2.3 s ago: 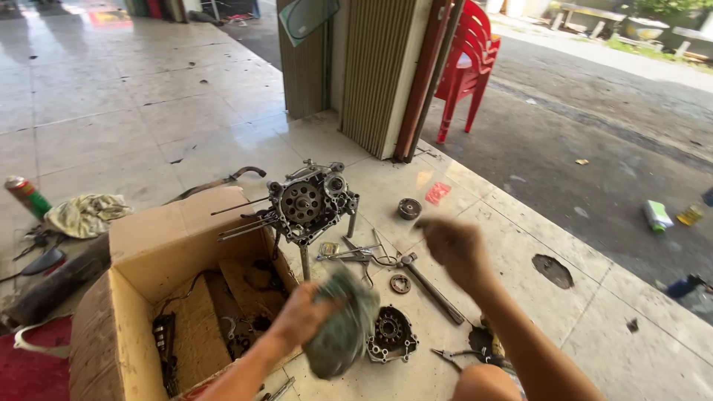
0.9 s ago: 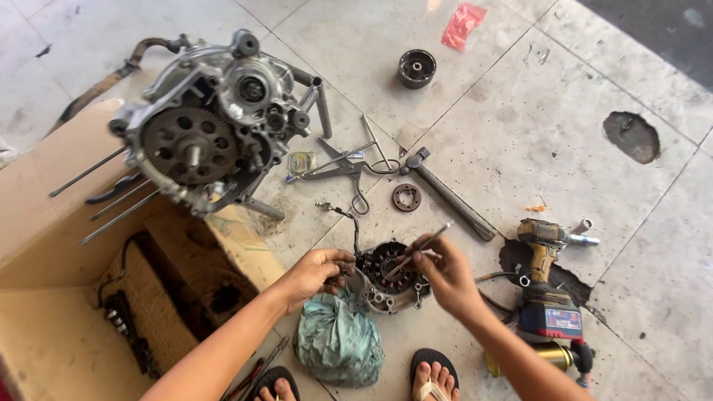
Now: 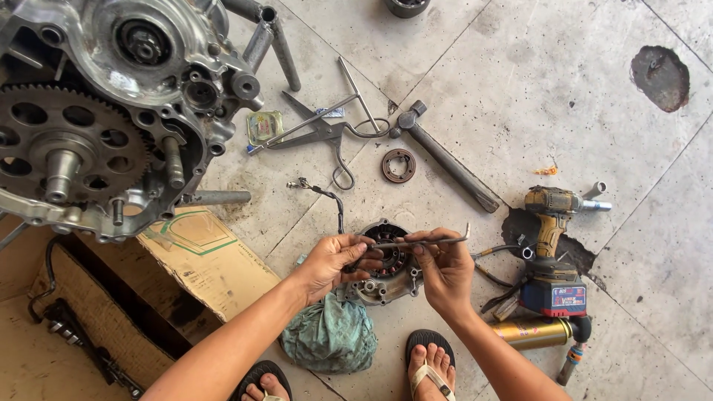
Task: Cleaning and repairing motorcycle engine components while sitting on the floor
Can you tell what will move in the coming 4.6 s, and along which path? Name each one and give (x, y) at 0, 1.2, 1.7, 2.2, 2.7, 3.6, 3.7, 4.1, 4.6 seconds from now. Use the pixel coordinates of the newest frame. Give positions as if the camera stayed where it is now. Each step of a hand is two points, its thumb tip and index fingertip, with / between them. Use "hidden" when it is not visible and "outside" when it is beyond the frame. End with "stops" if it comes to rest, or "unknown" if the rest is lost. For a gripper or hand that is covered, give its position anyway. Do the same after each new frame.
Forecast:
metal hex key: (414, 243) (395, 263) (385, 264) (386, 270) (370, 268) (379, 251) (371, 236) (373, 243) (380, 234)
left hand: (364, 244)/(372, 242) (360, 270)/(358, 266) (364, 269)/(357, 254) (360, 266)/(344, 254) (361, 268)/(339, 246) (367, 247)/(360, 241) (367, 249)/(357, 243) (369, 245)/(365, 239) (370, 244)/(369, 237)
right hand: (420, 244)/(429, 237) (397, 264)/(405, 258) (379, 265)/(381, 268) (375, 265)/(372, 266) (365, 266)/(358, 266) (379, 243)/(373, 238) (376, 243)/(375, 239) (375, 243)/(367, 243) (381, 235)/(373, 231)

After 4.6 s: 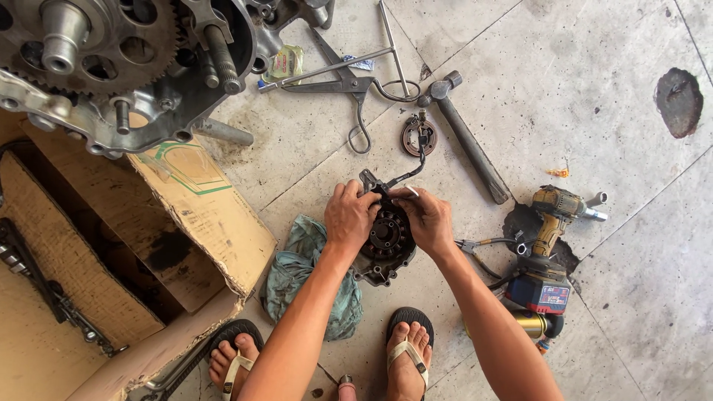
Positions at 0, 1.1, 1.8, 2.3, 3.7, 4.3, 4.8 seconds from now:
metal hex key: (399, 196) (404, 210) (405, 199) (398, 203) (398, 199) (389, 190) (405, 202)
right hand: (399, 198)/(393, 192) (418, 208)/(391, 193) (411, 175)/(401, 160) (392, 214)/(396, 204) (415, 198)/(402, 183) (393, 187)/(387, 178) (397, 202)/(400, 186)

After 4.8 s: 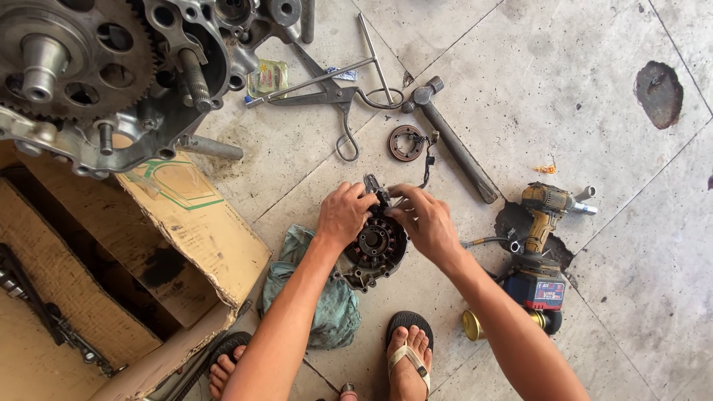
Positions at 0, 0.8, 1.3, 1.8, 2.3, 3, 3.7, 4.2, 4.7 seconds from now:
metal hex key: (394, 207) (389, 200) (395, 203) (398, 203) (391, 201) (393, 203) (392, 218) (386, 204) (427, 221)
left hand: (367, 213)/(369, 205) (366, 212)/(366, 205) (365, 213)/(366, 206) (366, 213)/(367, 206) (365, 213)/(366, 205) (367, 212)/(371, 203) (371, 216)/(370, 205) (369, 220)/(370, 208) (349, 206)/(352, 180)
right hand: (387, 208)/(388, 191) (407, 200)/(384, 188) (413, 177)/(399, 165) (393, 200)/(413, 206) (388, 200)/(388, 191) (389, 207)/(390, 198) (384, 224)/(384, 218) (384, 214)/(383, 188) (453, 222)/(447, 212)

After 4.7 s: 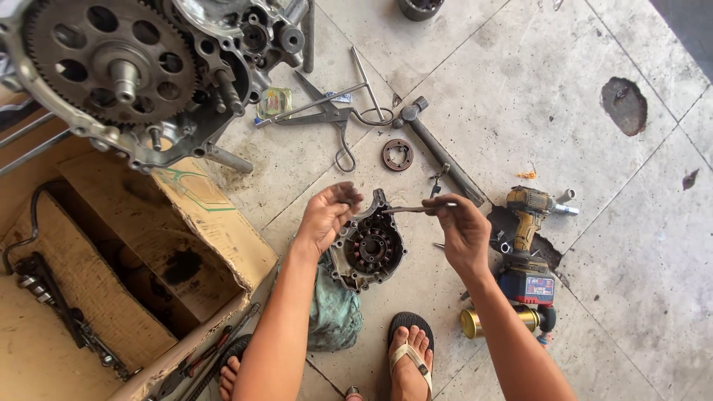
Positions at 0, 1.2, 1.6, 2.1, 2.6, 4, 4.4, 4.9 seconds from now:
metal hex key: (417, 208) (415, 216) (412, 217) (403, 217) (394, 232) (388, 231) (395, 227) (396, 224)
left hand: (348, 207)/(350, 184) (375, 223)/(378, 214) (375, 231)/(379, 221) (373, 227)/(373, 223) (373, 238)/(373, 218) (395, 241)/(368, 225) (399, 238)/(370, 222) (400, 235)/(370, 225)
right hand: (439, 208)/(433, 200) (456, 215)/(456, 209) (447, 210)/(445, 199) (426, 213)/(423, 208) (401, 227)/(393, 228) (400, 237)/(392, 239) (410, 226)/(401, 226) (404, 219)/(396, 216)

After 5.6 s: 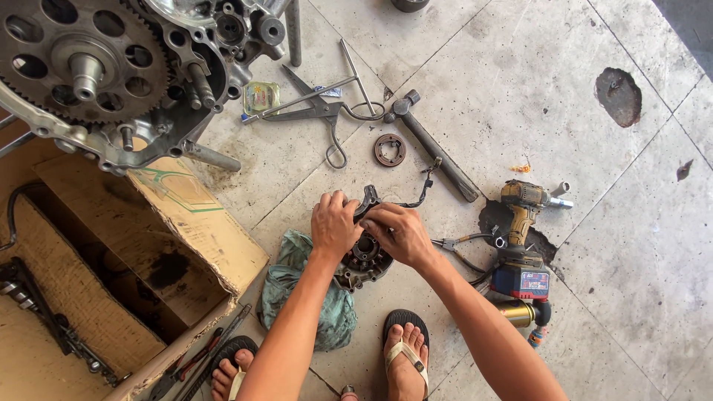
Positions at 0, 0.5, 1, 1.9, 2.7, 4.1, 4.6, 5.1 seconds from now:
right hand: (366, 222)/(363, 220) (388, 207)/(374, 199) (384, 195)/(367, 191) (387, 197)/(375, 176) (385, 212)/(379, 199) (372, 223)/(368, 198) (368, 228)/(368, 220) (386, 214)/(373, 199)

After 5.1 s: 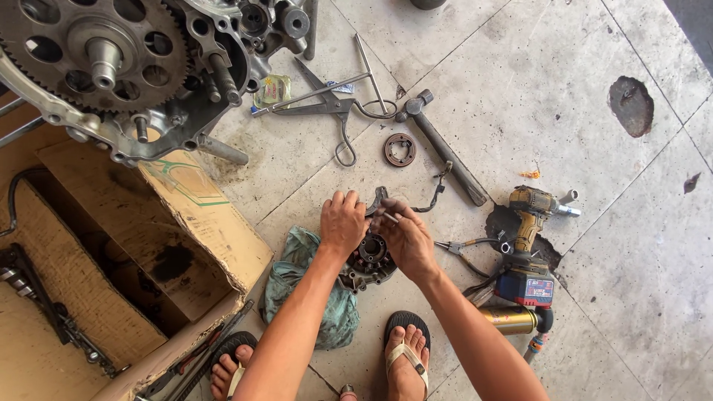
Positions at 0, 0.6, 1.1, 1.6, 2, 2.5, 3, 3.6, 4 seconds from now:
metal hex key: (388, 217) (383, 214) (375, 228) (391, 221) stops
left hand: (366, 219)/(359, 211) (369, 221)/(364, 212) (367, 218)/(361, 213) (370, 223)/(363, 213) (368, 221)/(362, 212) (369, 220)/(365, 212) (375, 217)/(372, 217) (370, 209)/(371, 215) (369, 214)/(367, 213)
right hand: (396, 215)/(384, 199) (390, 207)/(381, 194) (381, 240)/(368, 228) (402, 205)/(392, 189) (385, 224)/(386, 220) (391, 219)/(392, 217) (387, 211)/(407, 239) (390, 201)/(396, 242) (404, 197)/(397, 236)

